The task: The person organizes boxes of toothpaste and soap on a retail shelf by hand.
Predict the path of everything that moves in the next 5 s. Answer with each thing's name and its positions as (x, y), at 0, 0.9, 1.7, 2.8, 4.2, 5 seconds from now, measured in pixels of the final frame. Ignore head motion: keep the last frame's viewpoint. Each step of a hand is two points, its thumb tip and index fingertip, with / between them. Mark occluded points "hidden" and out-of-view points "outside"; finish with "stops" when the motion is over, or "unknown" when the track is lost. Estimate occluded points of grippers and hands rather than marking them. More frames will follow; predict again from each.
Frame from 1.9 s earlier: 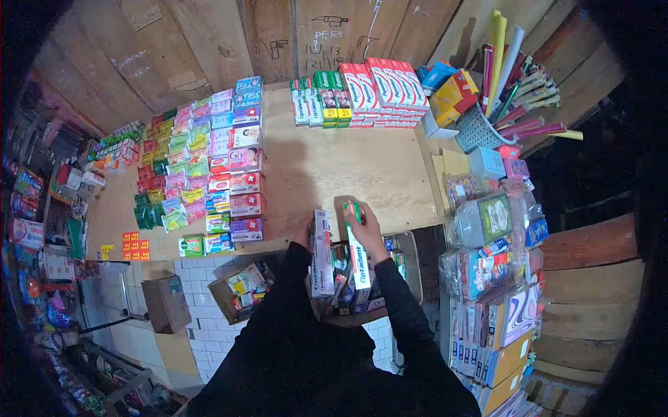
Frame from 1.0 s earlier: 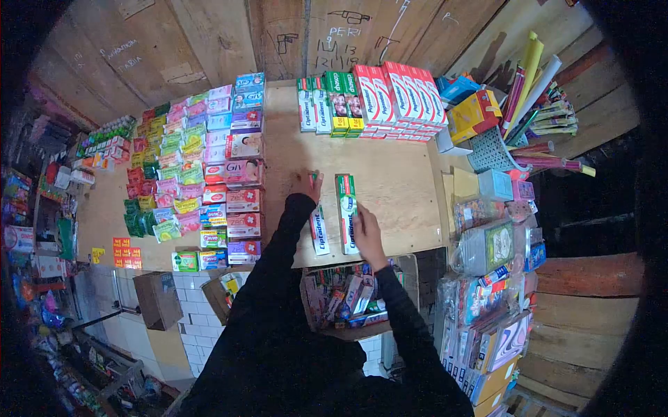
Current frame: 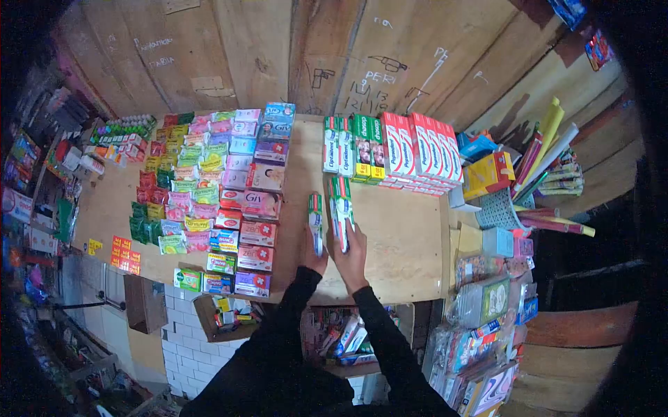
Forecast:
green and white Ciptadent toothpaste box: (340, 212) (316, 142) stops
green and white Ciptadent toothpaste box: (316, 223) (313, 251) (320, 238) (300, 161) (302, 143) (302, 146)
left hand: (320, 248)/(303, 223) (321, 259)/(301, 244) (318, 271)/(307, 249) (305, 201)/(295, 192) (312, 177)/(299, 167) (325, 223)/(312, 214)
right hand: (340, 239)/(349, 220) (305, 158)/(314, 143) (319, 253)/(321, 243) (306, 164)/(310, 144) (343, 153)/(340, 148) (350, 311)/(346, 307)

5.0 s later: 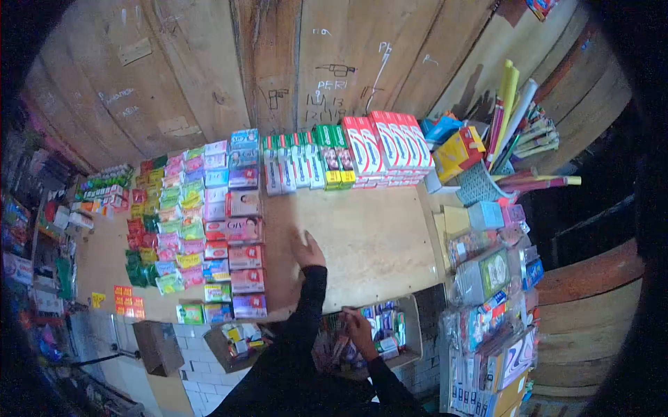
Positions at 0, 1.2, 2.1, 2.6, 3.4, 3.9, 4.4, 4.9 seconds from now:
green and white Ciptadent toothpaste box: hidden hidden (368, 332) (342, 354) (326, 359) (331, 348) (321, 295) (315, 270)
green and white Ciptadent toothpaste box: hidden hidden hidden hidden hidden (373, 311) (352, 280) (353, 271)
left hand: (307, 235)/(293, 229) (340, 367)/(337, 357) (350, 339)/(348, 321) (345, 334)/(346, 316) (321, 344)/(314, 326) (329, 333)/(313, 309) (318, 278)/(308, 256) (308, 248)/(299, 234)
right hand: (349, 314)/(345, 311) (342, 317)/(344, 306) (388, 326)/(391, 319) (368, 317)/(364, 319) (350, 322)/(356, 310) (383, 293)/(393, 285) (350, 259)/(364, 248) (343, 291)/(362, 272)

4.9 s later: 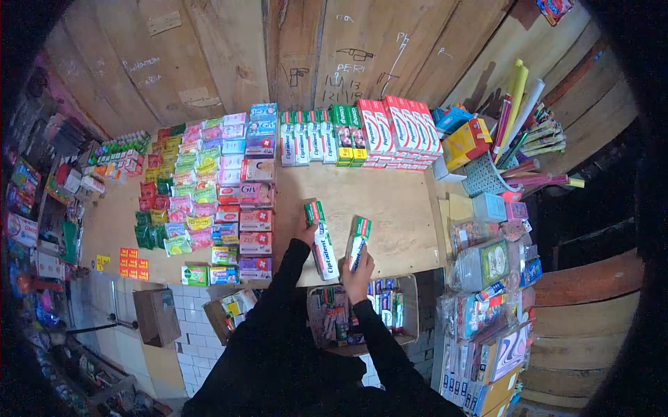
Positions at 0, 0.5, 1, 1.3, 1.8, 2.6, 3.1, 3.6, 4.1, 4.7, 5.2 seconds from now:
green and white Ciptadent toothpaste box: (322, 241) (314, 158) (314, 133) stops
green and white Ciptadent toothpaste box: (358, 244) (332, 144) (327, 126) (328, 129) stops
green and white Ciptadent toothpaste box: hidden hidden hidden hidden hidden hidden hidden hidden hidden (329, 305) (345, 309)
left hand: (317, 218)/(309, 205) (308, 136)/(293, 121) (310, 119)/(300, 102) (314, 121)/(303, 108) (310, 137)/(302, 124) (313, 139)/(305, 123) (307, 140)/(296, 132) (341, 314)/(344, 310) (330, 324)/(330, 316) (335, 331)/(335, 326) (342, 318)/(333, 302)
right hand: (347, 261)/(367, 244) (325, 146)/(335, 134) (324, 130)/(329, 124) (326, 136)/(327, 128) (336, 155)/(335, 144) (337, 154)/(335, 146) (342, 166)/(341, 155) (361, 310)/(359, 308) (346, 302)/(352, 296) (327, 304)/(335, 289) (350, 306)/(353, 297)

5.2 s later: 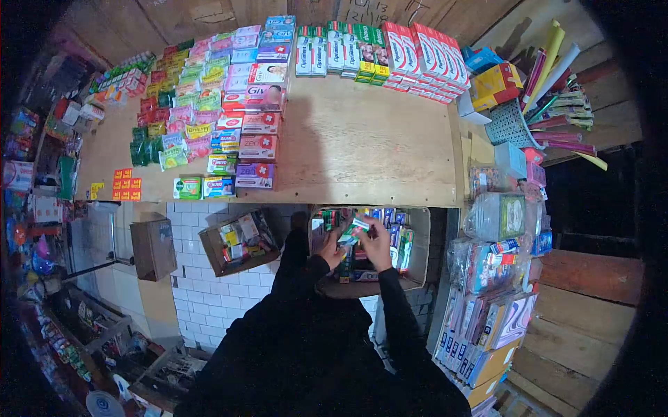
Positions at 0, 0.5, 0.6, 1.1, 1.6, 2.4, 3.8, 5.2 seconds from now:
green and white Ciptadent toothpaste box: (351, 236) (352, 219) (341, 217) (311, 241) (318, 238) (337, 206) (305, 67) (299, 50)
green and white Ciptadent toothpaste box: hidden hidden hidden (334, 220) (364, 234) (355, 207) (321, 73) (315, 60)
left hand: (346, 247)/(338, 228) (345, 226)/(345, 212) (336, 226)/(338, 215) (308, 245)/(307, 236) (313, 241)/(313, 235) (353, 218)/(341, 201) (304, 74)/(298, 71) (307, 88)/(291, 77)
right hand: (356, 232)/(361, 221) (387, 202)/(384, 195) (386, 209)/(378, 207) (328, 229)/(336, 213) (382, 227)/(387, 217) (367, 166)/(371, 157) (319, 80)/(318, 79) (320, 76)/(299, 76)

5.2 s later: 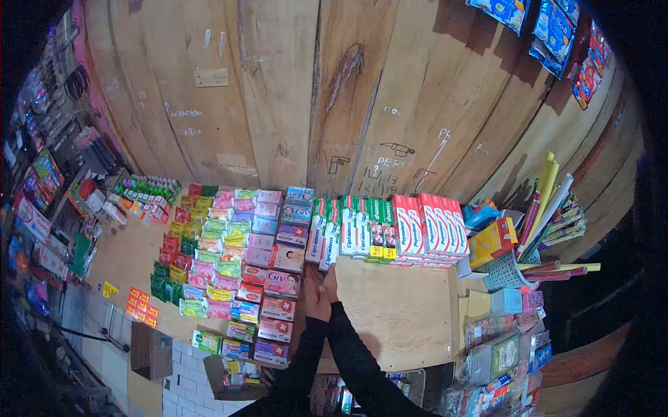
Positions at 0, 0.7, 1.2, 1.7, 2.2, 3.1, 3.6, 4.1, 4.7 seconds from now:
green and white Ciptadent toothpaste box: (316, 238) (319, 222) stops
green and white Ciptadent toothpaste box: (330, 243) (334, 227) stops
left hand: (322, 285)/(308, 270) (324, 251)/(318, 250) (319, 240)/(316, 251) (320, 243)/(318, 250) (317, 255)/(318, 254) (359, 363)/(361, 360) (337, 404)/(339, 398) outside outside/(336, 414)
right hand: (333, 261)/(314, 258) (335, 254)/(335, 263) (331, 234)/(334, 218) (331, 229)/(335, 214) (338, 228)/(339, 217) (385, 386)/(376, 389) (363, 416)/(366, 411) (357, 406)/(367, 399) (361, 382)/(362, 373)

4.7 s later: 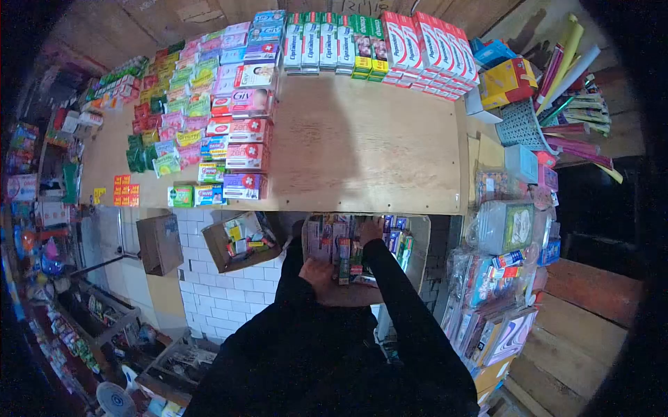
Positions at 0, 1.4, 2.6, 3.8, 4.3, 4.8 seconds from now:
green and yellow Closeup toothpaste box: hidden (394, 274) (393, 271) (371, 260) (333, 243) (322, 248)
green and white Ciptadent toothpaste box: hidden hidden (334, 245) (306, 274) (296, 258) (295, 258)
left hand: (328, 278)/(329, 270) (330, 220)/(331, 210) (341, 247)/(339, 231) (320, 285)/(314, 274) (308, 266)/(303, 258) (307, 264)/(303, 258)
right hand: (358, 231)/(359, 220) (402, 271)/(405, 263) (394, 262)/(384, 257) (373, 265)/(374, 257) (334, 248)/(340, 238) (319, 260)/(325, 244)

